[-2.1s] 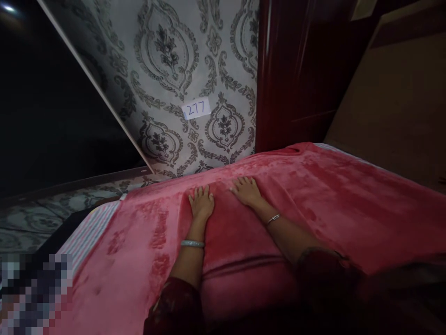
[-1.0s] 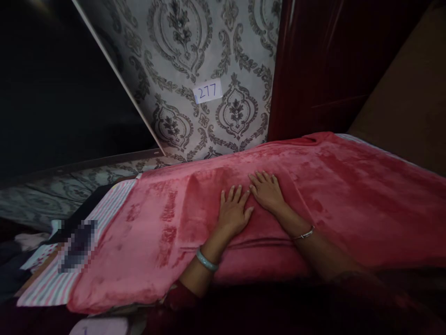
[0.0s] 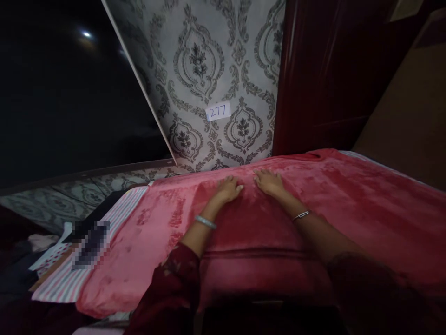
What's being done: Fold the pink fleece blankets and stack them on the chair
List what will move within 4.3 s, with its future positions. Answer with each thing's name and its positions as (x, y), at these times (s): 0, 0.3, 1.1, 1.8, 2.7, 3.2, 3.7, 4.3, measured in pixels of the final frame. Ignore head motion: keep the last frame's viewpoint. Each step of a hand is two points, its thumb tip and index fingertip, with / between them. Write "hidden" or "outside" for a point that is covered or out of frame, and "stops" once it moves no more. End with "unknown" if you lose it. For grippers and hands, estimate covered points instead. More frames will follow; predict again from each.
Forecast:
left hand: (241, 187)/(237, 178) (244, 187)/(241, 180) (232, 206)/(227, 191) (207, 244)/(204, 224) (194, 240)/(193, 240) unknown
right hand: (256, 178)/(254, 173) (256, 186)/(256, 179) (252, 192)/(252, 185) (304, 240)/(298, 220) (318, 235)/(314, 233) (315, 217)/(315, 227) unknown

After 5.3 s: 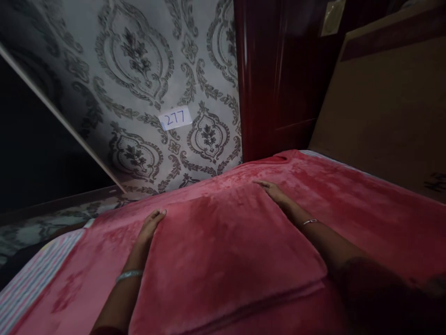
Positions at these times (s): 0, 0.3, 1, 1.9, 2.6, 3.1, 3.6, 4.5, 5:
small folded pink fleece blanket: (220, 242) (224, 245) (224, 245) (224, 245) (237, 251) (223, 248) (221, 245) (221, 252) (224, 254)
left hand: (168, 211)/(164, 215) (189, 208)/(185, 198) (181, 245)/(177, 227) outside/(172, 293) outside (154, 334)/(150, 330) unknown
right hand: (258, 187)/(253, 185) (251, 189)/(243, 180) (232, 226)/(228, 209) (292, 291)/(272, 255) (325, 284)/(319, 264) (315, 280)/(307, 242) (317, 259)/(301, 241) (315, 265)/(303, 241) (326, 251)/(316, 225)

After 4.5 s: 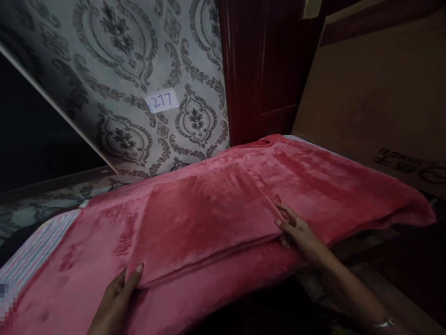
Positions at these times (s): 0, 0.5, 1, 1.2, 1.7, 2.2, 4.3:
left hand: (140, 264)/(137, 268) (136, 255)/(129, 249) (215, 235)/(206, 213) (217, 236)/(207, 213) (158, 254)/(149, 237) (182, 184)/(176, 182) (153, 240)/(149, 241)
right hand: (274, 219)/(271, 206) (282, 208)/(280, 192) (227, 224)/(220, 207) (229, 225)/(222, 208) (236, 220)/(226, 206) (218, 172)/(221, 169) (266, 208)/(262, 196)

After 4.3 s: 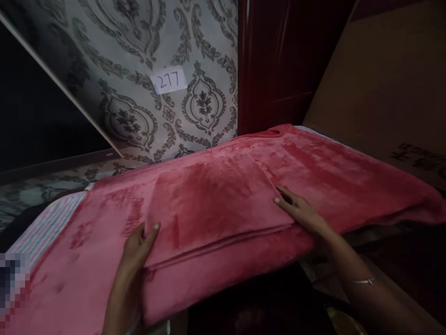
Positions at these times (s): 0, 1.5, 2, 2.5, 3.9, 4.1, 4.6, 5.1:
small folded pink fleece blanket: (213, 203) (199, 162) (223, 218) (227, 215) (215, 212) (215, 211) (217, 216) (216, 216)
left hand: (160, 223)/(155, 224) (64, 181)/(43, 163) (163, 184)/(162, 185) (168, 192)/(170, 189) (160, 185)/(156, 182) (159, 184)/(155, 186) unknown
right hand: (273, 198)/(269, 185) (309, 129)/(306, 119) (253, 157)/(252, 166) (252, 171)/(246, 164) (252, 160)/(249, 160) (254, 161)/(250, 161) (251, 163)/(249, 163) (255, 163)/(259, 169)

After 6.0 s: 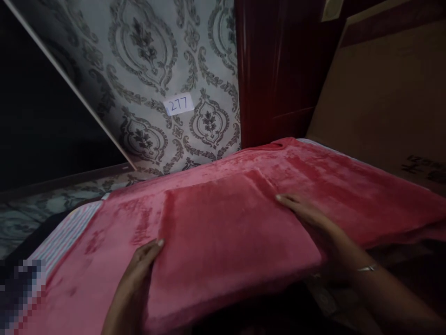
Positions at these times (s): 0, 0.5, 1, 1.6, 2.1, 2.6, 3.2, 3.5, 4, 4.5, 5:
small folded pink fleece blanket: (224, 237) (226, 234) (225, 230) (225, 230) (223, 230) (218, 200) (224, 209) stops

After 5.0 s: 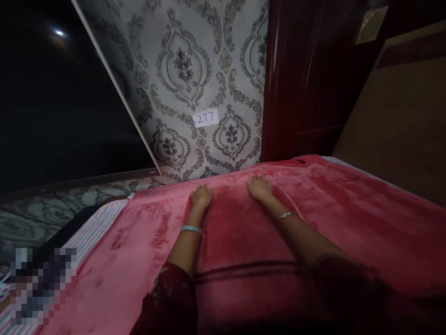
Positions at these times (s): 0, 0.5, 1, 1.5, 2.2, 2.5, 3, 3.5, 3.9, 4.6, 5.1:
left hand: (209, 189)/(206, 185) (207, 197)/(206, 191) (210, 195)/(206, 190) (212, 196)/(206, 190) (212, 199)/(209, 192) (213, 196)/(209, 190) (222, 233)/(222, 216) (222, 231)/(222, 215) (215, 233)/(214, 212) (222, 197)/(220, 185) (229, 197)/(226, 190)
right hand: (246, 182)/(248, 182) (230, 199)/(232, 191) (278, 196)/(280, 189) (255, 187)/(256, 175) (250, 192)/(252, 185) (276, 192)/(279, 185) (238, 239)/(237, 219) (297, 232)/(297, 214) (222, 231)/(214, 216) (238, 192)/(235, 183) (233, 197)/(231, 190)

